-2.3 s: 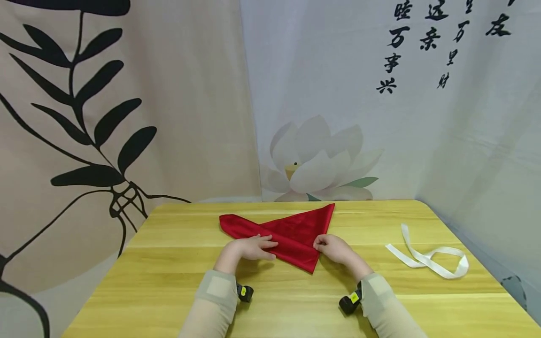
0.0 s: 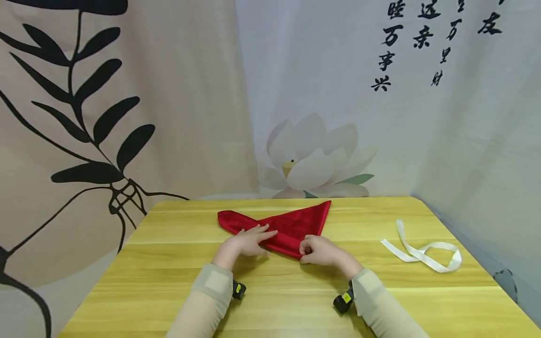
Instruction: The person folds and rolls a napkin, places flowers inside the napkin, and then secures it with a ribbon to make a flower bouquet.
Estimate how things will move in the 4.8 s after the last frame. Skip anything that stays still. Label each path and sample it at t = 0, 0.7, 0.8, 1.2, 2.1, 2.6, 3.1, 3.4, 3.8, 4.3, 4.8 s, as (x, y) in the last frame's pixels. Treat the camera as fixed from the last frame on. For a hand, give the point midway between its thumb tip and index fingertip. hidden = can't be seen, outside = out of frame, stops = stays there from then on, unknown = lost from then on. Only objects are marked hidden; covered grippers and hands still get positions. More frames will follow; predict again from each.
right hand: (298, 258) (300, 256) (300, 256) (301, 254) (304, 253) (304, 246) (305, 239) (305, 236) stops

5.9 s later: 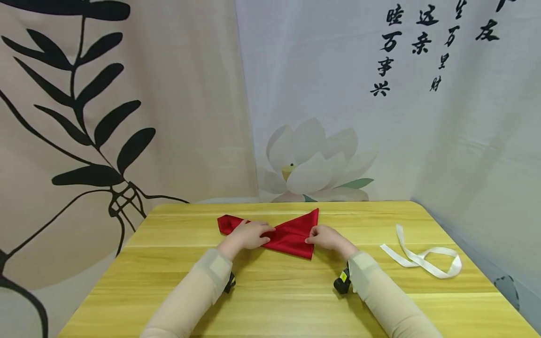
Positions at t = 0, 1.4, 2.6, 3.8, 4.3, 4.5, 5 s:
right hand: (304, 241) (307, 236) (300, 251) stops

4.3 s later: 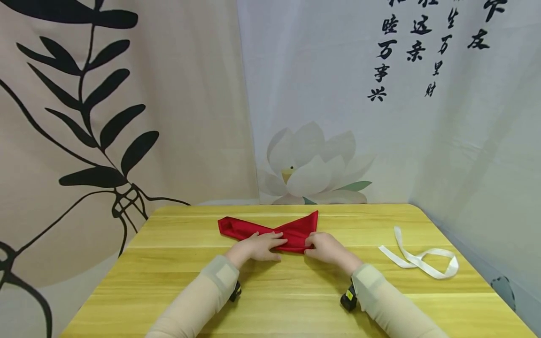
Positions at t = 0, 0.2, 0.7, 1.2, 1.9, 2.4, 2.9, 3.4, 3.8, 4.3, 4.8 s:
left hand: (279, 250) (279, 249) (277, 248) (273, 246) (273, 244) (272, 244) (272, 245) (269, 246) (262, 244) (264, 236) (268, 229)

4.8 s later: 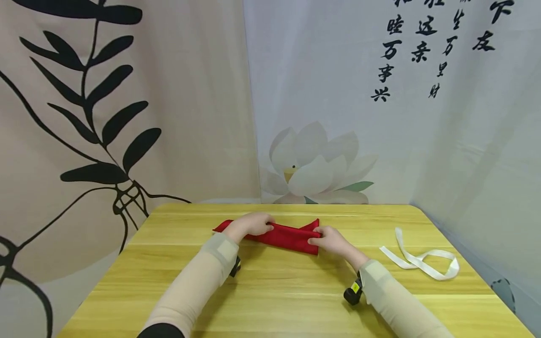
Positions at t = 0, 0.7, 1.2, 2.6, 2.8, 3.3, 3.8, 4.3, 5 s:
red satin napkin: (280, 237) (282, 234) (283, 235) (285, 231) (286, 231) (286, 232) (287, 231) (287, 232) (291, 237)
left hand: (270, 228) (273, 224) (274, 225) (285, 240) (285, 242) unknown

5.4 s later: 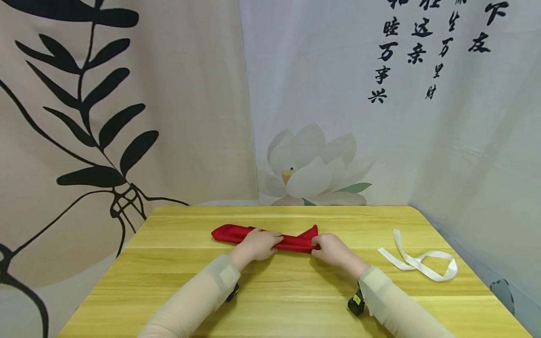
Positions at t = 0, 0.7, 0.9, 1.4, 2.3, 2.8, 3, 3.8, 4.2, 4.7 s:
red satin napkin: (287, 241) (285, 245) (284, 243) (283, 237) (285, 230) (287, 231) (289, 232) (283, 233) stops
left hand: (276, 245) (274, 246) (271, 246) (271, 236) (276, 222) (279, 224) (281, 226) (272, 233) stops
right hand: (310, 251) (309, 250) (309, 248) (307, 239) (309, 230) (310, 230) (310, 228) (306, 231) (307, 236) (306, 244)

